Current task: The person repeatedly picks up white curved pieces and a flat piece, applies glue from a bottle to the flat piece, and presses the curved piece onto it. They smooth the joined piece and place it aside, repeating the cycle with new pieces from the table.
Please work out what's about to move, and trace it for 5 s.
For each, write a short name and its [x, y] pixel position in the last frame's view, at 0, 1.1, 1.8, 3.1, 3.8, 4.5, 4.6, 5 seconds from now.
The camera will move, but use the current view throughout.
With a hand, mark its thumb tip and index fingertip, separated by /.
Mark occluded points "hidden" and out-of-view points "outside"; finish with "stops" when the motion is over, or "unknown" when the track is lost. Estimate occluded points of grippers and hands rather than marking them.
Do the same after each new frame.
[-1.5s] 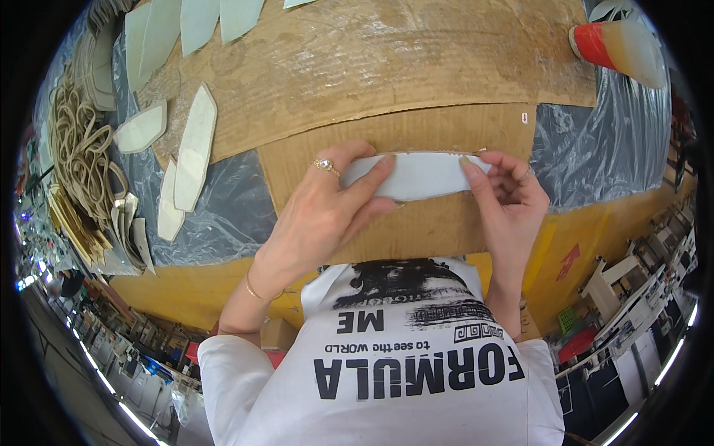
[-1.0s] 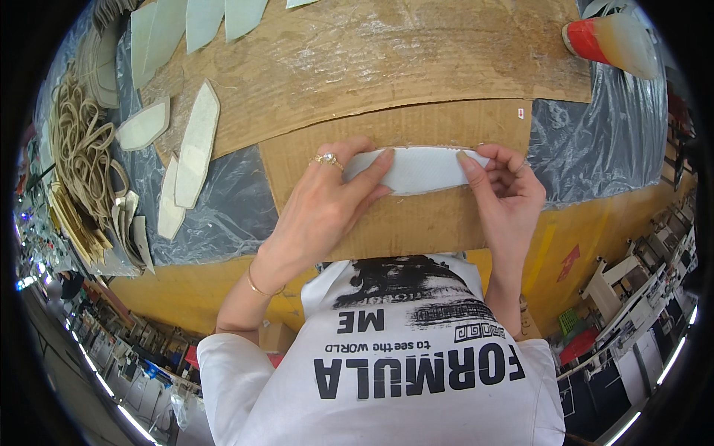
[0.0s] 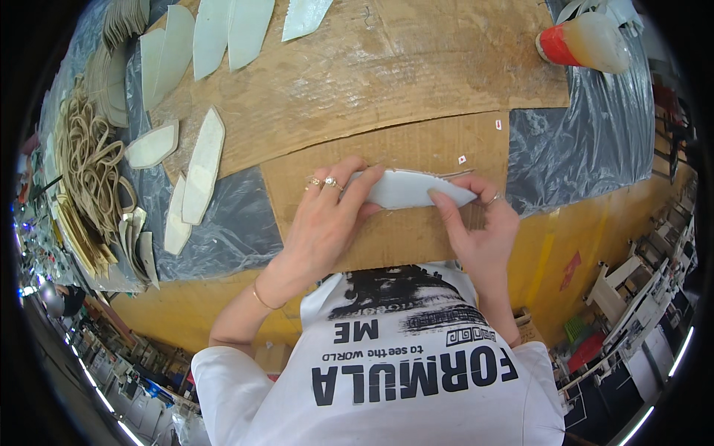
white curved piece: [408, 190] [402, 225] [422, 294] [413, 193] [410, 192] stops
flat gold piece with keyhole and cream backing: [430, 173] [423, 189] [414, 188] [404, 168] stops
left hand: [368, 208]/[377, 172] [430, 172]/[405, 168] [424, 175]/[420, 158] [367, 204]/[377, 184] [382, 212]/[381, 183] [379, 213]/[383, 184] [378, 212]/[383, 184] [379, 213]/[376, 181]
right hand: [438, 198]/[452, 188] [433, 250]/[433, 240] [464, 262]/[467, 254] [443, 180]/[455, 161] [441, 179]/[452, 165] [438, 181]/[468, 178] [438, 183]/[463, 175] [444, 198]/[451, 173]

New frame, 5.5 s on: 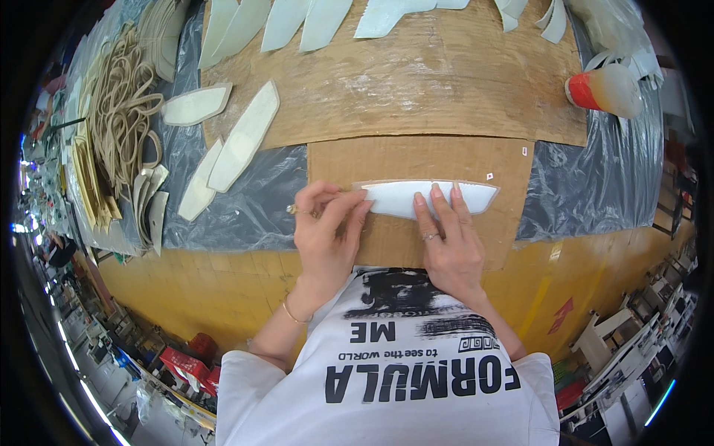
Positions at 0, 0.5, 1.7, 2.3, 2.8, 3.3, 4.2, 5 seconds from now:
flat gold piece with keyhole and cream backing: [419, 183] [419, 183] [426, 209] [415, 153] [420, 163] [440, 153] [353, 131] [126, 206]
left hand: [366, 207]/[360, 194] [368, 223]/[371, 195] [406, 236]/[409, 220] [348, 171]/[364, 139] [319, 155]/[375, 134] [321, 149]/[385, 119] [241, 189]/[228, 148] [141, 206]/[122, 197]
right hand: [429, 231]/[421, 198] [424, 233]/[420, 197] [453, 213]/[451, 190] [476, 206]/[552, 144] [499, 170]/[464, 152] [468, 172]/[456, 147] [446, 126]/[397, 116] [452, 130]/[434, 126]

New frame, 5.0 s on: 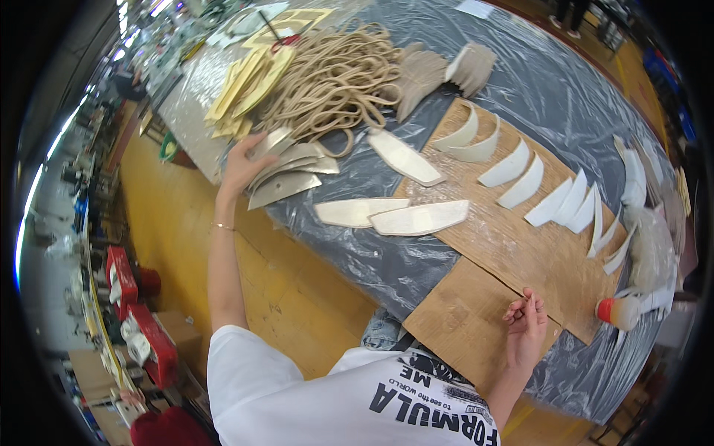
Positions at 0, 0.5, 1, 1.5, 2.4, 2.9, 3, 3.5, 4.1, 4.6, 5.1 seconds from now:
white curved piece: [479, 148] [479, 148] [479, 148] [479, 148] [484, 144] [522, 83] [558, 133] [491, 337] [493, 332] [486, 333] [483, 332]
left hand: [275, 160]/[265, 135] [347, 145]/[350, 135] [460, 119]/[459, 110] [442, 128]/[442, 120] [475, 145]/[470, 141] [506, 77]/[505, 85] [515, 117]/[517, 124] [479, 320]/[481, 314] [467, 339]/[470, 326] [424, 193]/[423, 169] [402, 153]/[403, 146]
right hand: [533, 298]/[525, 291] [534, 308]/[529, 301] outside/[582, 444] unknown

